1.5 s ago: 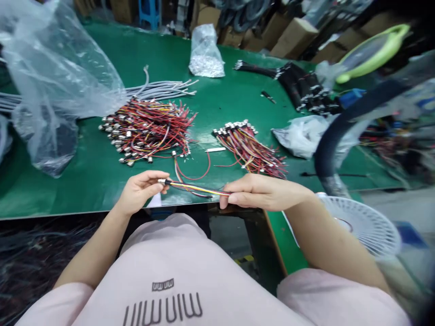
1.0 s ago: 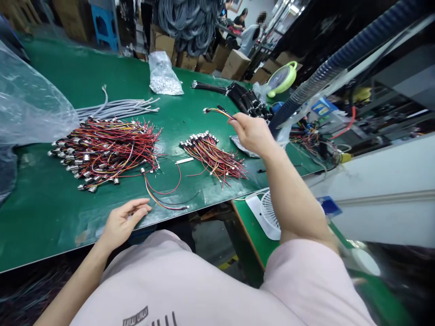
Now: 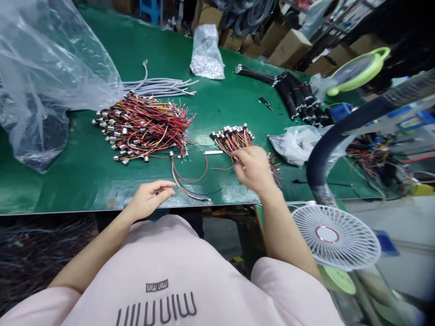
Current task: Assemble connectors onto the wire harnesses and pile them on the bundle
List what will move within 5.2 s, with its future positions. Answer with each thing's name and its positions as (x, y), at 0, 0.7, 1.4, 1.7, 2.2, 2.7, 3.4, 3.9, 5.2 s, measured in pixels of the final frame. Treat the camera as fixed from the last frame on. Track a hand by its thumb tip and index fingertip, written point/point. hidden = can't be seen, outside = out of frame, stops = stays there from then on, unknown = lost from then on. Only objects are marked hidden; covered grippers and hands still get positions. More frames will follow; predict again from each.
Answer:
red, yellow and black wire harness with metal connector: (184, 185) (177, 187) (190, 181) (189, 179) (197, 181) (190, 175) (184, 185) (187, 179) (177, 185)
left hand: (173, 190)/(175, 186) (160, 185)/(165, 185) (196, 179)/(197, 174) (208, 176)/(206, 183) (183, 188)/(181, 195) (172, 191)/(168, 198) (178, 185)/(177, 193) (166, 189)/(167, 179) (161, 187)/(164, 181)
right hand: (232, 163)/(227, 157) (183, 185)/(180, 184) (203, 164)/(202, 165) (203, 172)/(203, 172) (225, 169)/(226, 167) (214, 179)/(208, 170) (185, 185)/(187, 188) (202, 180)/(202, 185) (176, 189)/(168, 186)

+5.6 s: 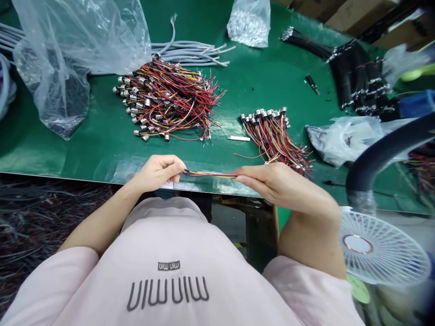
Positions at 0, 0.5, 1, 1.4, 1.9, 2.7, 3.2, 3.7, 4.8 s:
red, yellow and black wire harness with metal connector: (214, 174) (208, 174) (209, 176) (206, 177) (207, 181) (206, 178) stops
left hand: (190, 166)/(185, 174) (191, 162)/(193, 161) stops
right hand: (231, 176)/(226, 180) (195, 170)/(193, 172) (194, 167)/(191, 171) (207, 173)/(203, 176) (199, 172)/(197, 173) (199, 173)/(196, 177) (195, 169)/(196, 176) (205, 171)/(199, 176) (193, 168)/(190, 172)

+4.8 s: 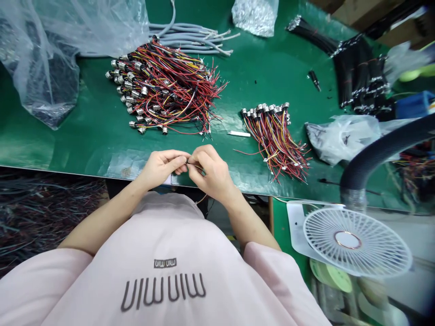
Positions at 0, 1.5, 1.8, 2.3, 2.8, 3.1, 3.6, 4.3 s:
red, yellow and black wire harness with metal connector: (203, 173) (206, 179) (207, 175) (207, 177) (207, 179) (208, 184) (212, 191) (215, 192)
left hand: (190, 158)/(192, 159) (186, 155)/(188, 152) (187, 155)/(188, 155) (187, 154)/(185, 156) (189, 151)/(182, 161) (187, 149)/(180, 160) (189, 146)/(178, 161) (193, 146)/(181, 166)

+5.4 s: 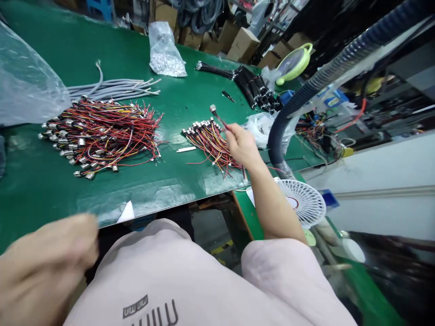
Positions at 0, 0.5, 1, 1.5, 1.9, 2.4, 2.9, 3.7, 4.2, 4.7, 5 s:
red, yellow and black wire harness with metal connector: hidden hidden (113, 169) (117, 195) (122, 189) (121, 189) (120, 192) (133, 187) (146, 178) (148, 185) (148, 192)
right hand: (223, 133)/(218, 135) (169, 141)/(166, 141) (104, 172)/(109, 172) (151, 183)/(139, 186) (151, 197)/(136, 204) (143, 194)/(145, 206) (143, 194)/(144, 201) (157, 191)/(152, 183) (138, 172)/(140, 182) (142, 176)/(143, 181) (147, 187)/(147, 196)

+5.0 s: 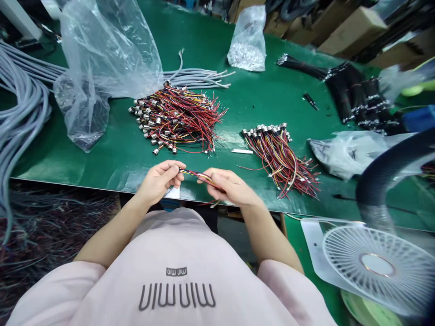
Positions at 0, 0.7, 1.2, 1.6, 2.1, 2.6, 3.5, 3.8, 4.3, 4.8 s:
red, yellow and black wire harness with metal connector: (207, 180) (212, 186) (213, 184) (209, 190) (212, 189) (212, 188) (216, 184) stops
left hand: (181, 167)/(184, 167) (191, 181)/(194, 172) (194, 182)/(194, 175) (193, 183)/(194, 176) (192, 184)/(197, 179) (192, 182)/(195, 176) (192, 182)/(193, 177) (192, 182)/(191, 182) (191, 182)/(193, 176) (191, 182)/(194, 177)
right hand: (210, 175)/(203, 184) (204, 183)/(198, 183) (202, 182)/(196, 182) (202, 183)/(198, 183) (205, 182)/(204, 187) (208, 179)/(205, 185) (206, 180)/(202, 184) (198, 186)/(197, 186) (198, 184)/(198, 187) (201, 181)/(201, 186)

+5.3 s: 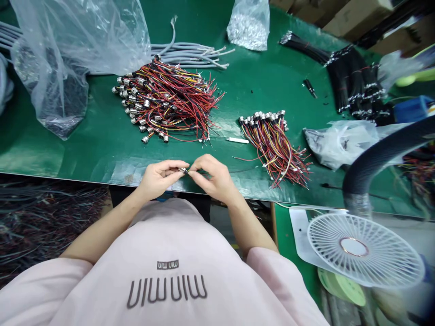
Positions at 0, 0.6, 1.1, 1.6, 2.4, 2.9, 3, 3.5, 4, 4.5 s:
right hand: (191, 170)/(190, 175) (211, 168)/(206, 166) (207, 174)/(210, 176) (209, 177)/(214, 178) (195, 170)/(193, 174) (191, 170)/(191, 177) (190, 169)/(190, 176) (201, 171)/(197, 177) (193, 172)/(193, 174) (192, 173)/(191, 175)

